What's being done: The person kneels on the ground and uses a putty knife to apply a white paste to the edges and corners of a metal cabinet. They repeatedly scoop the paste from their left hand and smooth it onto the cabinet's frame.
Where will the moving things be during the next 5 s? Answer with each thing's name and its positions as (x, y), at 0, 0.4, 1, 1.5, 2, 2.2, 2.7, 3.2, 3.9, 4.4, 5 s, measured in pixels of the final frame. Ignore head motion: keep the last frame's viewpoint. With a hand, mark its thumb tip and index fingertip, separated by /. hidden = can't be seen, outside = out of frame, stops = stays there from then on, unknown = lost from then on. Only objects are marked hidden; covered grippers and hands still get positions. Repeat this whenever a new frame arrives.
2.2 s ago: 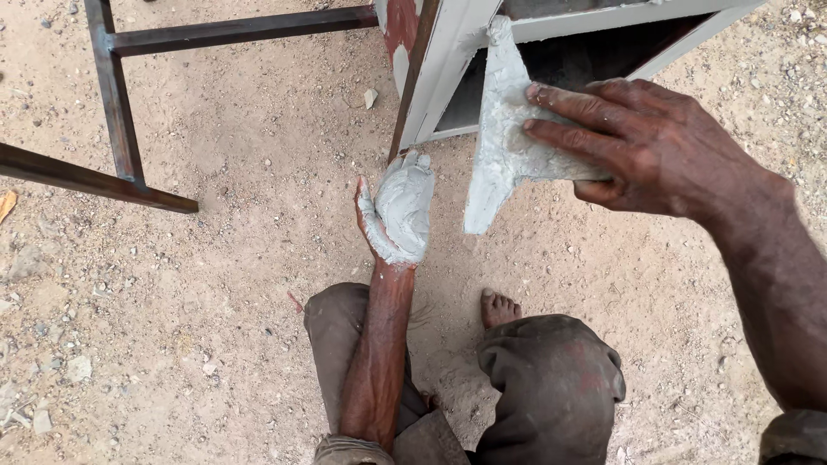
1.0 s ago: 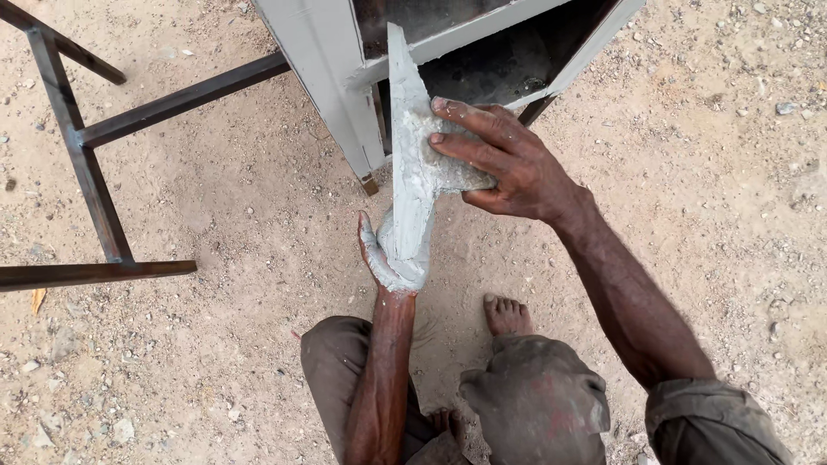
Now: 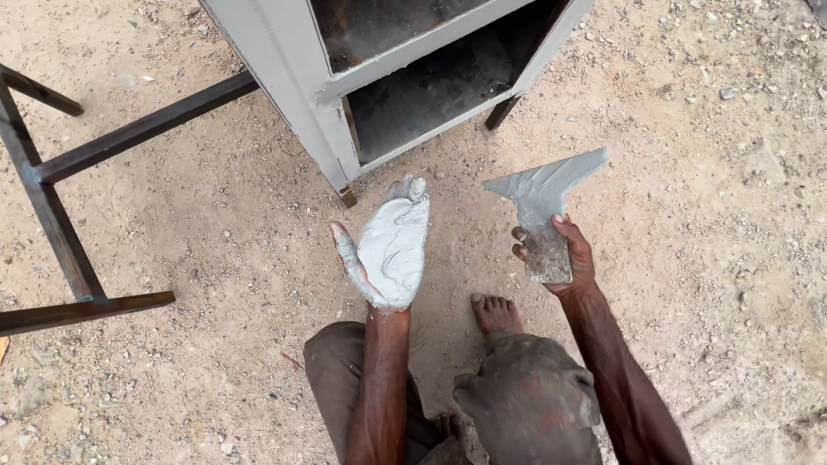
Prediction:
T-shaped metal putty knife: (543, 207) (580, 72) (361, 155) (419, 252) (441, 161) (434, 149) (490, 101) (608, 89) (520, 224) (455, 274) (480, 269)
left hand: (332, 229)/(397, 189) (336, 230)/(389, 200) (256, 265)/(304, 217) (277, 262)/(327, 205) (256, 265)/(304, 212) (252, 269)/(304, 212) (256, 265)/(305, 210) (276, 253)/(331, 204) (312, 231)/(387, 191) (371, 196)/(430, 177) (391, 192)/(427, 181)
right hand: (560, 220)/(539, 201) (588, 76)/(605, 48) (357, 180)/(372, 126) (452, 289)/(422, 246) (429, 223)/(447, 148) (419, 207)/(442, 133) (485, 149)/(521, 90) (622, 88)/(642, 40) (544, 240)/(513, 216) (486, 258)/(438, 269) (525, 258)/(469, 269)

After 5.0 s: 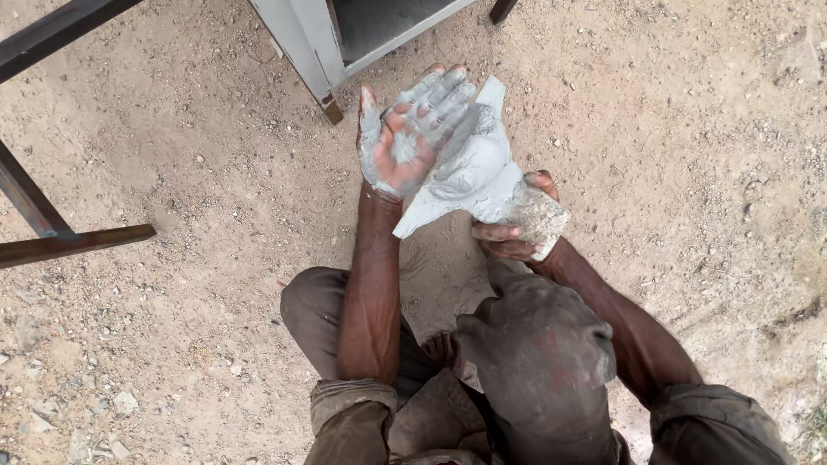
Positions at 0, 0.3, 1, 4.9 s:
T-shaped metal putty knife: (485, 187) (531, 130) (481, 164) hidden
left hand: (382, 103)/(423, 88) (394, 110)/(431, 94) (379, 124)/(404, 105) (310, 212)/(348, 183)
right hand: (534, 174)/(472, 188) (523, 182)/(522, 116) (499, 200)/(481, 146) unknown

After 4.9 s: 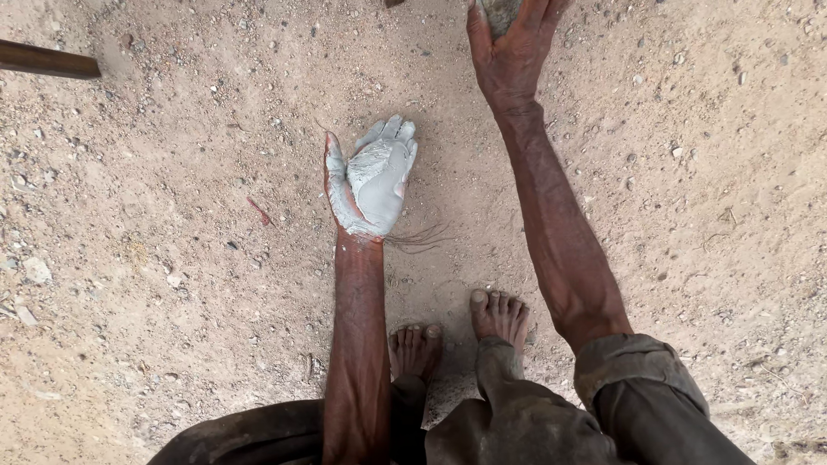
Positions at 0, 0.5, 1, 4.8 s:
left hand: (318, 124)/(382, 102) (314, 123)/(379, 101) (319, 120)/(375, 96) (362, 121)/(419, 116)

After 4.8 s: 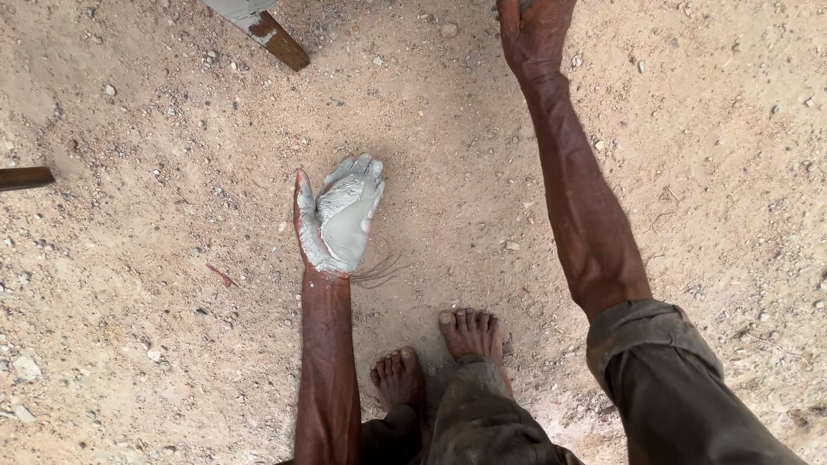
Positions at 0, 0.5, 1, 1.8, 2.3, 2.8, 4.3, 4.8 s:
T-shaped metal putty knife: hidden hidden outside (449, 166) (435, 123) (413, 59) (563, 52) (434, 95)
left hand: (293, 175)/(350, 159) (299, 174)/(355, 158) (299, 164)/(351, 143) (231, 184)/(302, 104) (220, 200)/(284, 135) (210, 202)/(264, 144) (191, 211)/(262, 138) (197, 206)/(256, 141)

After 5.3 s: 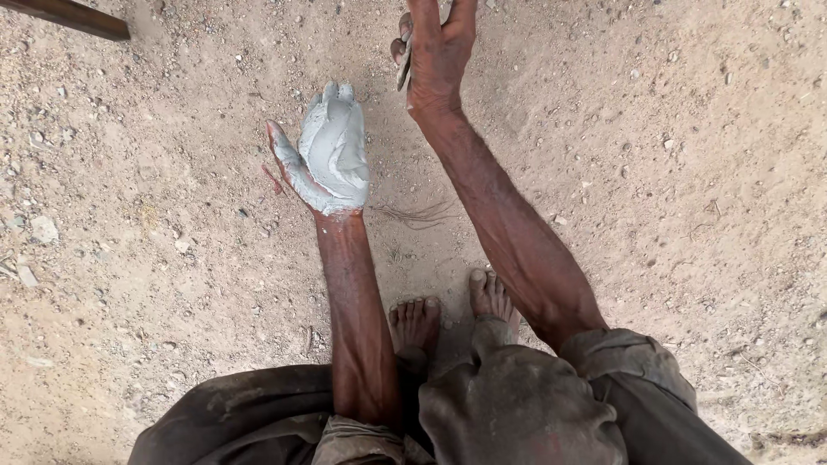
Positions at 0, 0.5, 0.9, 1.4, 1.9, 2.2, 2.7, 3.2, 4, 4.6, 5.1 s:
T-shaped metal putty knife: (406, 58) (520, 117) (507, 139) (527, 28) outside outside (648, 94) outside (603, 55) (569, 136) (512, 97)
left hand: (242, 101)/(315, 45) (319, 93)/(426, 43) (283, 97)/(370, 28) (311, 106)/(389, 63) (316, 121)/(378, 90) (351, 113)/(410, 85) (380, 108)/(474, 63) (344, 122)/(416, 72) (335, 118)/(406, 60) (367, 128)/(447, 75) (271, 111)/(364, 41)
right hand: outside (510, 172)/(493, 117) (520, 192)/(520, 127) (550, 74)/outside (562, 31)/outside (679, 35)/outside (626, 128)/(628, 90) (717, 17)/outside (596, 113)/(579, 55) (576, 176)/(548, 124) (497, 137)/(516, 75)

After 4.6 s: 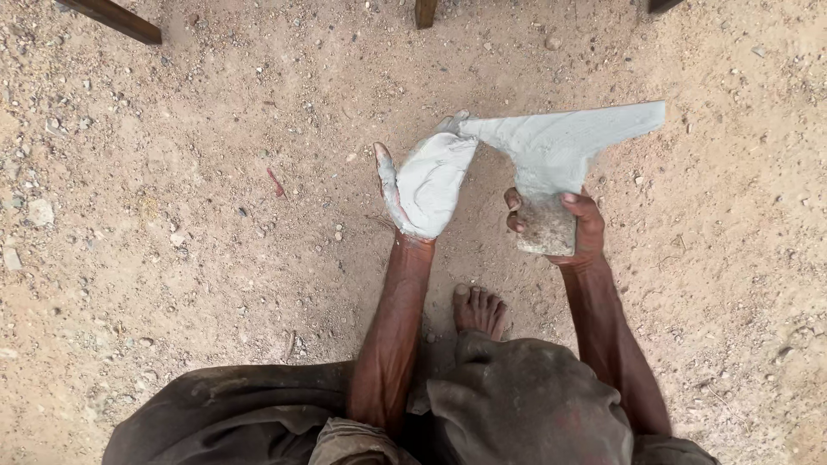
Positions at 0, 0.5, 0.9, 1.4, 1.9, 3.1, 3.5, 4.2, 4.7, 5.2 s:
T-shaped metal putty knife: (550, 165) (502, 128) (471, 57) (502, 61) (642, 79) (512, 193) (583, 136) (659, 167) (736, 244) (632, 229)
left hand: (370, 143)/(446, 104) (286, 116)/(376, 65) (270, 141)/(347, 96) (273, 154)/(346, 111) (308, 134)/(367, 104) (445, 33)/(510, 23) (433, 50)/(485, 55) (526, 10)/(593, 7) (628, 18)/(688, 67) (651, 29)/(656, 73)
right hand: (556, 200)/(533, 154) (487, 162)/(507, 110) (472, 54)/(502, 5) (531, 18)/outside (670, 43)/(689, 12) (563, 195)/(506, 189) (572, 189)/(553, 142) (637, 208)/(650, 162) (740, 277)/(733, 233) (657, 257)/(630, 216)

